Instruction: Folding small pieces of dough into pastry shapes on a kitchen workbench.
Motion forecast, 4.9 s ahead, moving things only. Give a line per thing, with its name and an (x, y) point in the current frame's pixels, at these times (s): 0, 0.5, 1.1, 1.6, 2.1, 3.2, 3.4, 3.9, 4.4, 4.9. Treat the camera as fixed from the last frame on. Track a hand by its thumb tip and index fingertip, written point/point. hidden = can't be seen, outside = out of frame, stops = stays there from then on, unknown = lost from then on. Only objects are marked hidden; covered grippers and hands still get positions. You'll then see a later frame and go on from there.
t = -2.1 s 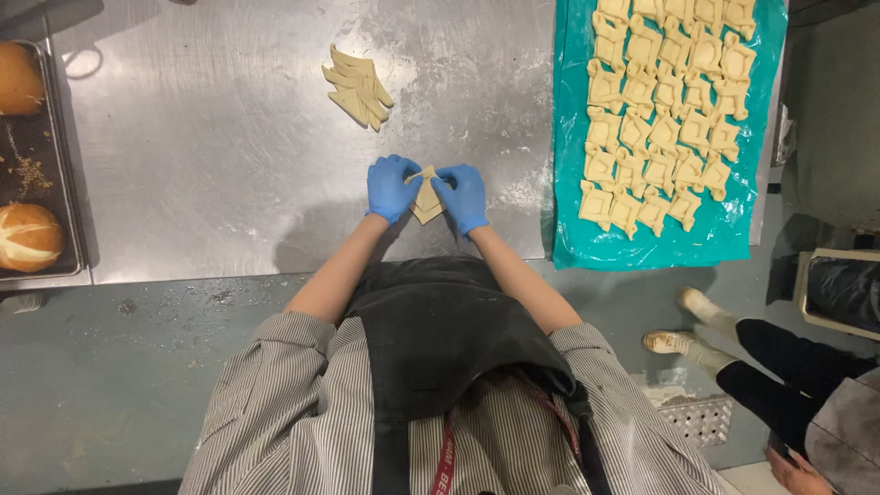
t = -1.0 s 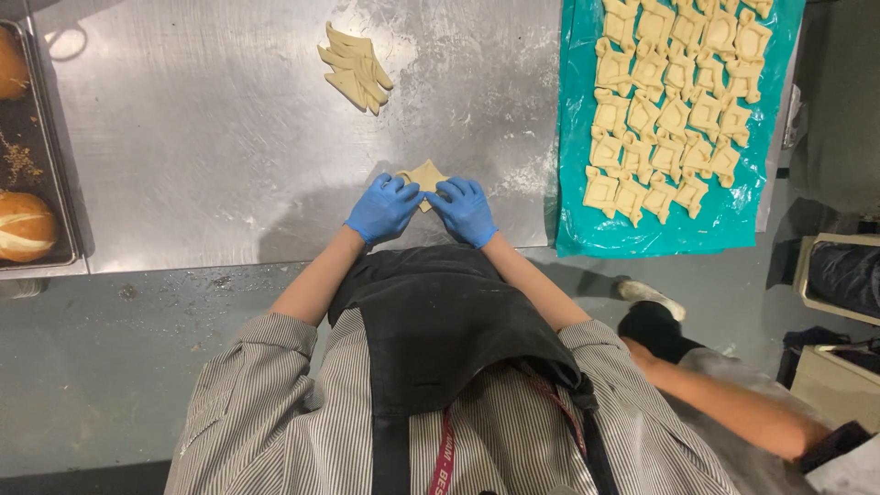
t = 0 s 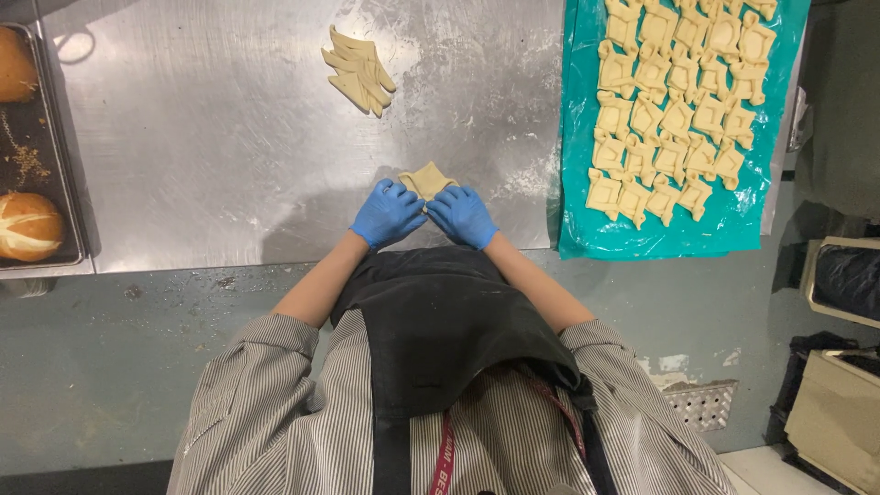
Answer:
folded dough pastry piece: (426, 183) (420, 178) (425, 178) (430, 177) (433, 180) (433, 171) (431, 173) (432, 176) (514, 163) (698, 196)
left hand: (426, 218)/(418, 208) (423, 208)/(421, 199) (421, 205)/(424, 192) (425, 170)/(417, 170) (428, 175)/(428, 162) (428, 190)/(422, 165) (417, 153)/(416, 135) (425, 171)/(423, 162) (485, 150)/(496, 150) (451, 135)/(457, 126)
right hand: (431, 215)/(430, 207) (431, 189)/(431, 174) (435, 165)/(434, 150) (436, 165)/(435, 150) (437, 177)/(437, 166) (438, 186)/(438, 174) (431, 200)/(430, 185) (484, 191)/(493, 173) (511, 176)/(507, 157) (692, 195)/(695, 183)

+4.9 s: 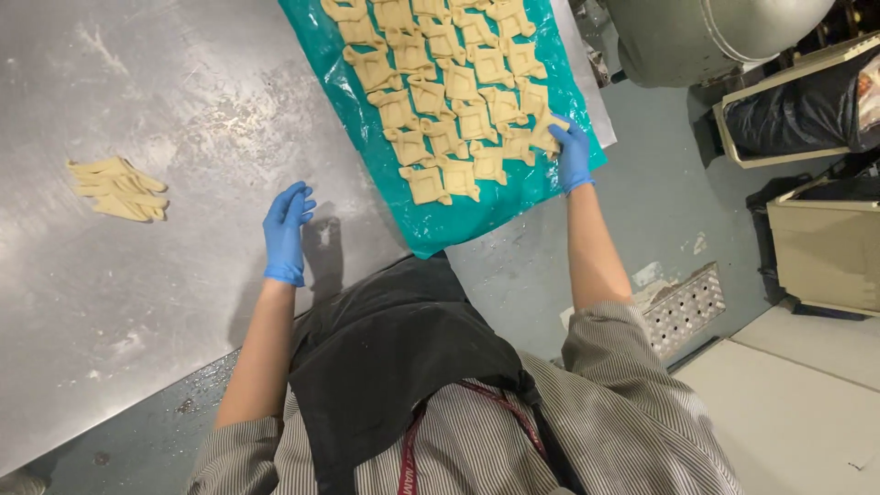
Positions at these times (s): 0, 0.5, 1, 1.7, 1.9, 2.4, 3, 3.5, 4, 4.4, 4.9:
folded dough pastry piece: (547, 132) (546, 142) (542, 143) (567, 123) stops
left hand: (301, 197)/(306, 185) (300, 208)/(304, 197) (289, 223)/(279, 217) (283, 250)/(256, 234) (282, 247)/(258, 231) (283, 241)/(264, 227) (276, 242)/(262, 227) (277, 246)/(262, 228) (291, 264)/(276, 249) (331, 289)/(293, 283) (307, 266)/(280, 262)
right hand: (552, 127)/(550, 115) (543, 137)/(551, 127) (545, 136)/(571, 122) (436, 133)/(467, 100) (457, 158)/(501, 141) (455, 205)/(492, 188) (436, 207)/(475, 187) (436, 207)/(477, 188) (388, 121)/(417, 75) (362, 229)/(346, 202) (367, 81)/(369, 77)

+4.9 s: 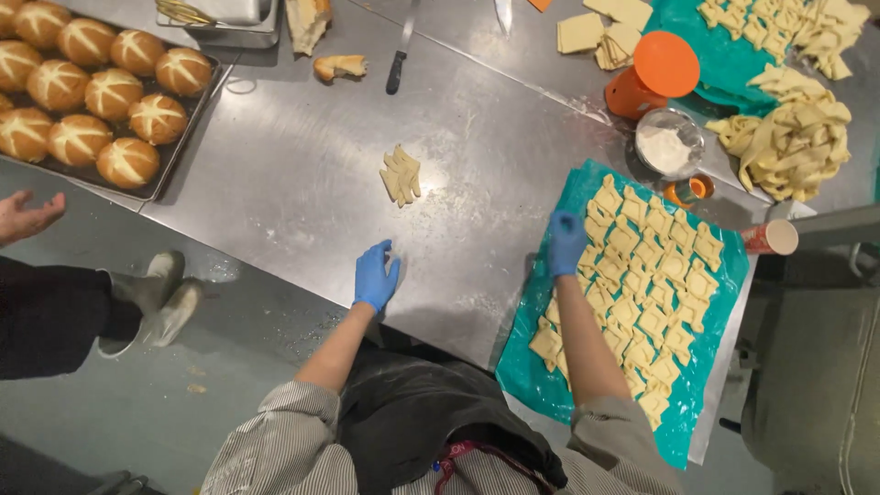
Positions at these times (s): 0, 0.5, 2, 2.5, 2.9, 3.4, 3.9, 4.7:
folded dough pastry piece: hidden (377, 161) (435, 229) (436, 227) (434, 224) (438, 226) (438, 225) (448, 223)
left hand: (400, 266)/(390, 246) (394, 179)/(384, 160) (428, 232)/(431, 227) (430, 226)/(437, 219) (421, 244)/(427, 241) (418, 251)/(427, 244) (426, 268)/(424, 262) (434, 258)/(441, 244)
right hand: (556, 216)/(559, 215) (612, 217)/(609, 207) (448, 248)/(454, 240) (447, 236)/(456, 224) (441, 257)/(439, 242) (437, 266)/(432, 252) (428, 270)/(433, 259) (455, 226)/(459, 221)

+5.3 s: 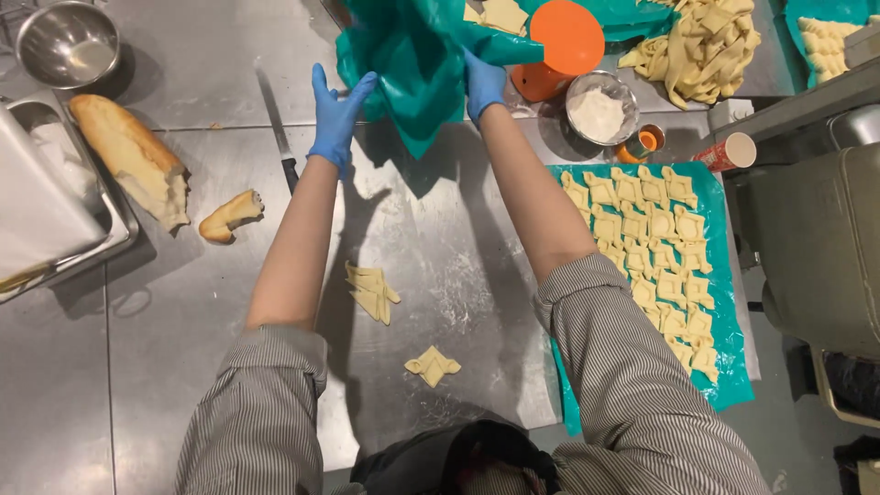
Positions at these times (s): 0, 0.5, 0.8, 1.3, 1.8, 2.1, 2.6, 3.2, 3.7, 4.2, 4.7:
teal plastic sheet: (413, 69) (472, 209) (559, 268) (636, 306) (335, 287) (300, 319) (379, 317) (503, 372) (576, 329) (601, 288) (596, 238)
teal plastic sheet: hidden hidden hidden hidden (515, 317) (465, 326) (453, 327) stops
teal plastic sheet: hidden (380, 178) (406, 201) (361, 244) stops
left hand: (361, 80)/(319, 64) (378, 225)/(391, 204) (358, 237)/(398, 232) (516, 299)/(475, 263) (272, 344)/(272, 320) (230, 392)/(232, 374) (290, 341)/(289, 309) (465, 328)/(483, 305) (531, 332)/(542, 327) (542, 298)/(530, 292) (507, 235)/(497, 228)
right hand: (461, 43)/(463, 43) (517, 277)/(523, 269) (612, 325)/(625, 320) (705, 379)/(723, 364) (571, 362)/(572, 344) (528, 395)/(492, 361) (466, 255)/(474, 209) (572, 307)/(562, 295) (656, 289)/(649, 280) (693, 261)/(684, 252) (687, 233)/(694, 234)

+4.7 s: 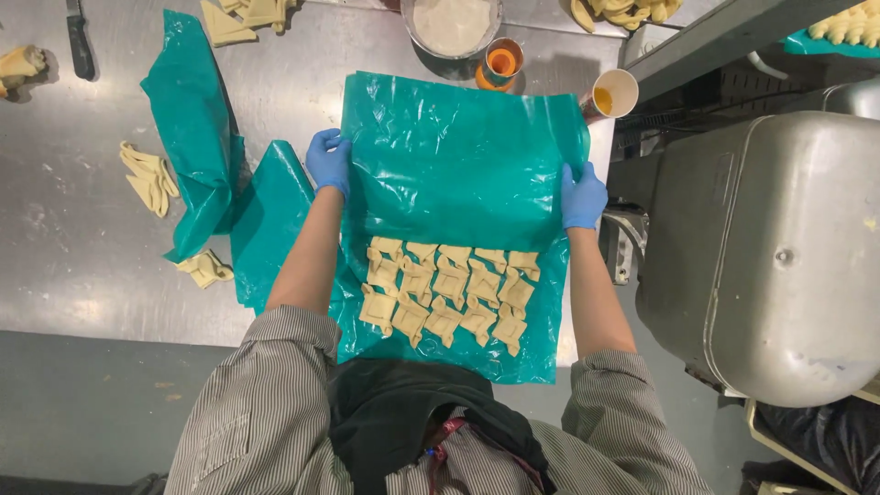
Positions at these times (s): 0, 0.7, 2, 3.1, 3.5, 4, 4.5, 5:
teal plastic sheet: (461, 159) (378, 171) stops
teal plastic sheet: (270, 223) (270, 223) (224, 284) (186, 294) (202, 289) (229, 314) (245, 313) (424, 295)
teal plastic sheet: hidden hidden hidden (140, 311) (140, 311) (132, 293) (188, 311) (158, 277)
left hand: (348, 142)/(337, 133) (272, 275)/(248, 263) (211, 336)/(211, 320) (212, 294)/(216, 281) (234, 284)/(239, 281) (192, 311)/(193, 313) (145, 286)/(149, 288) outside
right hand: (564, 166)/(577, 169) (443, 205)/(456, 179) (229, 276)/(244, 259) (242, 295)/(249, 286) (251, 294)/(254, 287) (314, 282)/(324, 266) (349, 258)/(361, 254) (529, 301)/(530, 308)

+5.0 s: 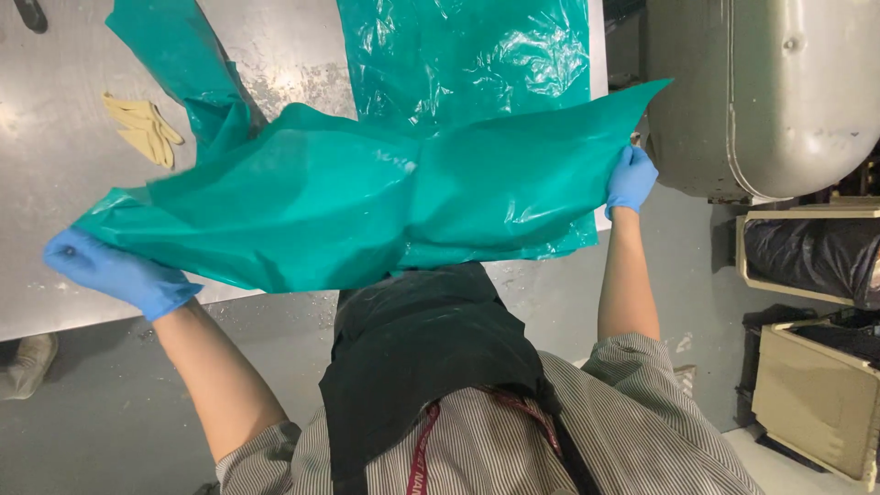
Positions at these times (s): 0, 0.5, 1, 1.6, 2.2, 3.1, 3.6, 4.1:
teal plastic sheet: (516, 179) (497, 168) (489, 165) (475, 169) (446, 201) (509, 243) stops
teal plastic sheet: (261, 206) (156, 156) (185, 217) (185, 217) (185, 217) (72, 212) (75, 245) (94, 254)
teal plastic sheet: (190, 71) (190, 71) (190, 71) (190, 71) (190, 71) (247, 122) (236, 128) (222, 105)
left hand: (72, 232)/(85, 235) (40, 208)/outside (398, 162)/(380, 161) (367, 166)/(359, 175) (337, 176)/(319, 175) (55, 252)/(40, 229) (29, 216)/outside (166, 268)/(124, 254)
right hand: (630, 145)/(628, 156) (617, 154)/(619, 161) (606, 142)/(608, 144) (614, 152)/(615, 159) (560, 174)/(571, 179) (281, 100)/(314, 30) (271, 135)/(295, 56) (290, 103)/(276, 79)

